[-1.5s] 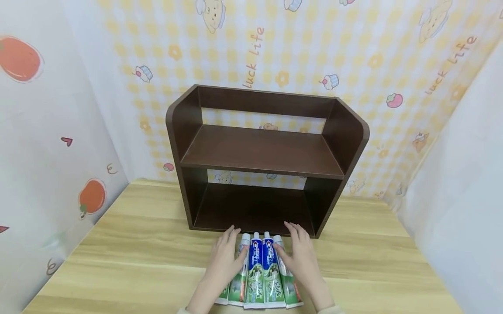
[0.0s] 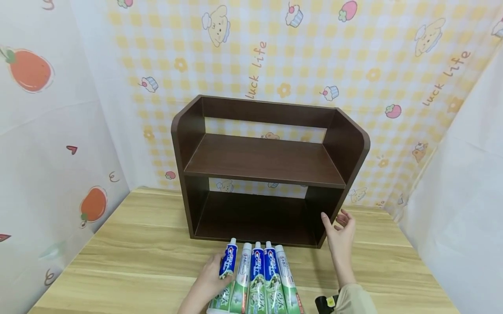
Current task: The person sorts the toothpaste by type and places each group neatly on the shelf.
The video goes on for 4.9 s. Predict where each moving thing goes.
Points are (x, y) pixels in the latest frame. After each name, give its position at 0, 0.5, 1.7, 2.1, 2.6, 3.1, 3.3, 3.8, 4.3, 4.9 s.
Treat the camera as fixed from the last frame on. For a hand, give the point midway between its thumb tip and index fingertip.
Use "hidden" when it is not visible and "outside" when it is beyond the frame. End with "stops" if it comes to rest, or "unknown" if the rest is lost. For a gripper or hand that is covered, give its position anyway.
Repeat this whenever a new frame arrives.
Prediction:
blue and green Crest toothpaste tube: (225, 277) (225, 277) (226, 278) (228, 277) (226, 277) (227, 272) (232, 267) (244, 256) (254, 250) (271, 236)
left hand: (226, 268) (226, 270) (227, 286) (225, 288) (225, 285) (227, 280) (230, 276) (244, 262) (253, 253) (270, 240)

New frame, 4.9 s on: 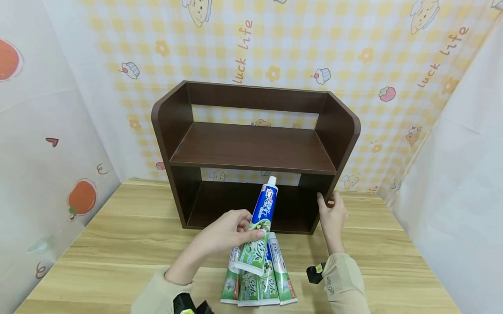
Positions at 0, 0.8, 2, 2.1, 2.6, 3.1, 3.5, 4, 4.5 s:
blue and green Crest toothpaste tube: (259, 228) (283, 196) (301, 147) (302, 145) stops
left hand: (258, 232) (281, 201) (299, 146) (300, 144) (304, 142) (304, 138) (301, 138) (279, 162) (256, 201)

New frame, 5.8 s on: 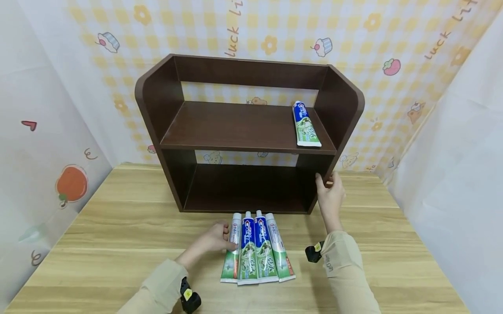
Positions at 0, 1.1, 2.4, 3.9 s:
silver and green toothpaste tube: (233, 249) (233, 251) (245, 224) (283, 191)
left hand: (230, 240) (233, 253) (242, 228) (278, 191)

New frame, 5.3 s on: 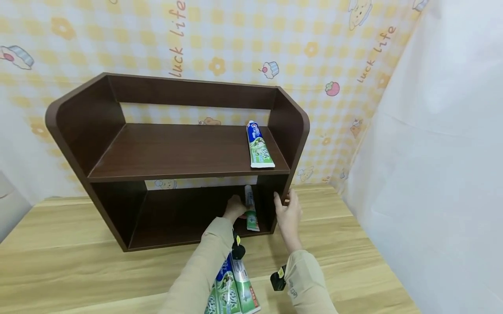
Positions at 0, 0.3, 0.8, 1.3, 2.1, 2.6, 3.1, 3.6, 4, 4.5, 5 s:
blue and green Crest toothpaste tube: (212, 299) (212, 299) (212, 299) (212, 299) (212, 299) (212, 299) (199, 296) (199, 294) (199, 297) (199, 300) (196, 302)
left hand: (245, 206) (246, 209) (234, 210) (217, 223) (204, 266) (204, 271) (207, 287) (208, 288) (208, 289) (208, 291) (204, 290)

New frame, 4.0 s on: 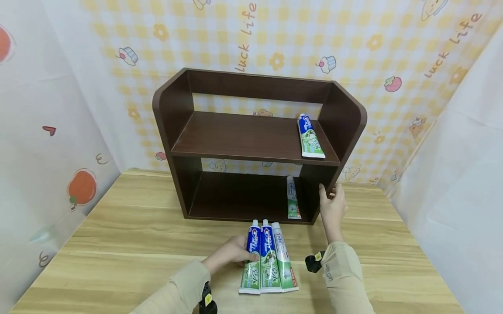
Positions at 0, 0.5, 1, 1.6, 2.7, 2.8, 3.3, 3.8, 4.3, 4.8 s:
blue and green Crest toothpaste tube: (252, 258) (252, 260) (251, 260) (250, 255) (250, 237) (250, 235) (253, 228) (255, 210) (261, 196) (263, 180)
left hand: (253, 259) (253, 261) (250, 259) (249, 254) (247, 232) (247, 231) (249, 224) (250, 207) (255, 193) (257, 177)

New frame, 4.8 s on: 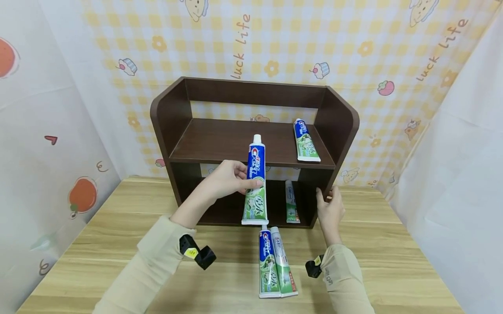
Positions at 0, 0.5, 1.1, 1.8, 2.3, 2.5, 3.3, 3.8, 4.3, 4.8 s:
blue and green Crest toothpaste tube: (255, 181) (255, 172) (255, 152) (254, 136) (254, 133) (254, 134) (257, 139) stops
left hand: (254, 181) (253, 170) (252, 150) (252, 134) (251, 130) (250, 131) (249, 131) (252, 130) (250, 133) (245, 137)

